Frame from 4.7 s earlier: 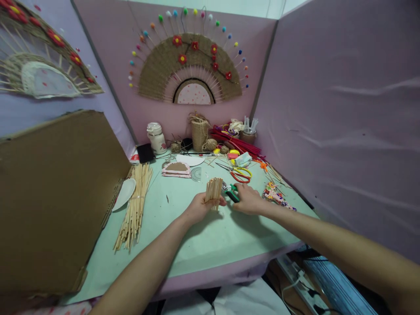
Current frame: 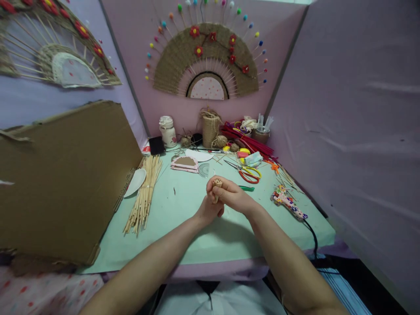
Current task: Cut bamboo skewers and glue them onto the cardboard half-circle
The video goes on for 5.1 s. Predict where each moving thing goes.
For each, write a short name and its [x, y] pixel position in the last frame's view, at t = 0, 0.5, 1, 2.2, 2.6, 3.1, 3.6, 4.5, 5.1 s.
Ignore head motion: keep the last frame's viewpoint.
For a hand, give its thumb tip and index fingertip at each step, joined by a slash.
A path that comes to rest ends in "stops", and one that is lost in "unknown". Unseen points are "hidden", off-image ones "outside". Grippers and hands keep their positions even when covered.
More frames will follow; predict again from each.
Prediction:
green-handled pruning shears: [243, 188] [243, 188] [243, 188] [243, 188] [243, 188] [243, 188] [243, 188] [230, 190] [252, 208]
bundle of short bamboo skewers: [216, 190] [217, 189] hidden [219, 189] [216, 199] [217, 204] [218, 202] stops
right hand: [212, 187]/[208, 189] [210, 185]/[209, 190] [214, 190]/[212, 175] [211, 179]/[211, 184] [207, 190]/[207, 194] [208, 196]/[207, 203] [208, 200]/[195, 198] [234, 202]/[239, 186] [263, 228]/[254, 192]

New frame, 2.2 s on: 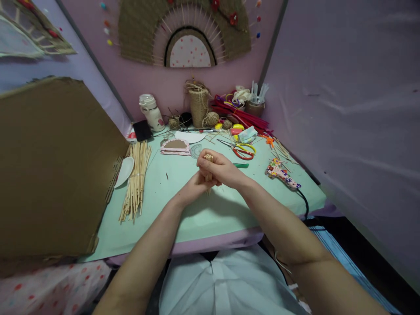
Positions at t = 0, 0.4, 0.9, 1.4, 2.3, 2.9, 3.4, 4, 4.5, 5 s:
green-handled pruning shears: [238, 165] [238, 165] [238, 165] [238, 165] [222, 170] [242, 186] [246, 182] [220, 172] [222, 175] [222, 175]
bundle of short bamboo skewers: [209, 170] [206, 180] [207, 185] [208, 183] [206, 181] [207, 181] [202, 178] [203, 178] [210, 176] [206, 178]
left hand: [217, 182]/[217, 181] [213, 191]/[215, 197] [213, 194]/[217, 202] [212, 186]/[215, 193] [211, 182]/[212, 190] [212, 184]/[212, 192] [204, 180]/[205, 186] [204, 181]/[206, 183] [210, 179]/[214, 180] [209, 181]/[211, 173]
right hand: [197, 160]/[199, 165] [193, 172]/[195, 176] [195, 179]/[196, 185] [195, 182]/[182, 182] [227, 181]/[231, 165] [255, 203]/[244, 168] [255, 197]/[251, 169] [223, 182]/[230, 166] [195, 183]/[197, 158] [196, 176]/[189, 179]

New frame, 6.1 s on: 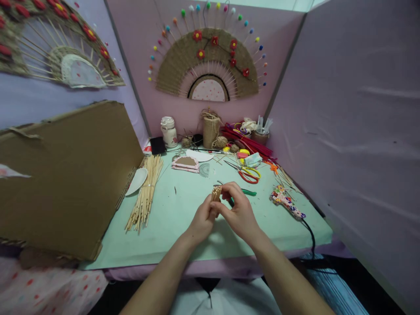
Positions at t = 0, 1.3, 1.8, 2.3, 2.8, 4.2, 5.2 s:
bundle of short bamboo skewers: [216, 196] [217, 194] [212, 196] [193, 194] [185, 194] stops
small bunch of bamboo skewers: hidden hidden [220, 188] [225, 200] stops
left hand: [219, 202]/[221, 204] [218, 199]/[222, 191] [216, 196]/[218, 189] [198, 183]/[197, 190] [194, 193]/[189, 190] [229, 204]/[231, 206] [228, 207]/[231, 210]
right hand: [215, 200]/[216, 193] [220, 194]/[216, 197] [220, 190]/[216, 192] [233, 179]/[230, 180] [230, 182]/[227, 184] [225, 195]/[223, 198] [228, 198]/[226, 201]

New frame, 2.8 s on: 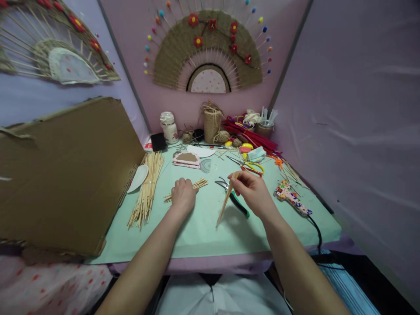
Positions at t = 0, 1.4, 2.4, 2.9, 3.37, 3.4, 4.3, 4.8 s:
small bunch of bamboo skewers: [224, 203] [224, 199] [226, 200] [227, 187] [224, 185] [224, 185] [224, 202] [223, 199]
left hand: [195, 189]/[190, 186] [230, 201]/[232, 202] [229, 204]/[232, 207] [224, 195]/[228, 192] [222, 195]/[226, 189] [222, 195]/[225, 188] [233, 205]/[234, 207] [229, 205]/[231, 204]
right hand: [230, 179]/[228, 180] [225, 192]/[222, 195] [228, 194]/[226, 198] [225, 187]/[226, 184] [225, 178]/[224, 187] [225, 178]/[224, 187] [225, 194]/[225, 199] [224, 191]/[222, 195]

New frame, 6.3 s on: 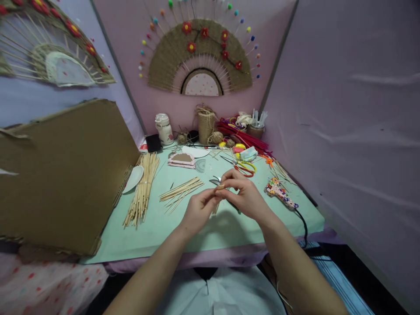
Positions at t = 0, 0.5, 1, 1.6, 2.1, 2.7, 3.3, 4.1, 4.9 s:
green-handled pruning shears: [224, 188] [224, 188] [224, 188] [229, 188] [243, 181] [243, 192] stops
left hand: [221, 198]/[224, 198] [219, 193]/[224, 194] [221, 192]/[224, 191] [221, 192]/[222, 191] [221, 189]/[222, 188] [221, 189]/[224, 187] [223, 190]/[225, 191] stops
right hand: [216, 191]/[216, 193] [214, 188]/[211, 188] [213, 186]/[212, 190] [226, 203]/[231, 178] [252, 198]/[243, 173] [257, 206]/[242, 174] [258, 206]/[240, 177] stops

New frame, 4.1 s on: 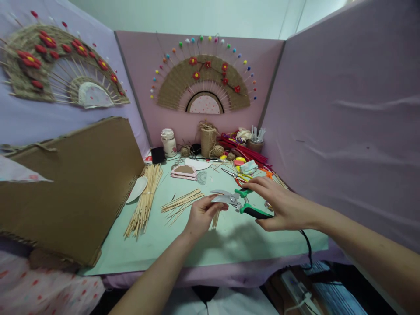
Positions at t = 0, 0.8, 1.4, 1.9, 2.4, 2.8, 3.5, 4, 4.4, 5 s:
green-handled pruning shears: [241, 203] [240, 204] [243, 204] [243, 206] [243, 208] [243, 207] [250, 204] [252, 194] [248, 202] [243, 205]
small bunch of bamboo skewers: [217, 213] [216, 214] [216, 214] [216, 215] [217, 216] [216, 215] [225, 205] [219, 207] [214, 202] [212, 198]
left hand: [222, 202]/[225, 201] [223, 204]/[226, 203] [225, 203]/[228, 205] [225, 204]/[228, 207] [224, 204]/[229, 206] [224, 203]/[228, 207] [232, 205]/[236, 210] [224, 196]/[225, 192] [217, 197]/[218, 196] [218, 202]/[218, 201]
right hand: [260, 218]/[239, 188] [258, 218]/[238, 190] [259, 218]/[242, 195] [260, 219]/[245, 200] [261, 221]/[249, 204] [260, 221]/[246, 201] [267, 219]/[259, 208] [257, 211]/[254, 202] [250, 218]/[247, 210] [243, 218]/[239, 209]

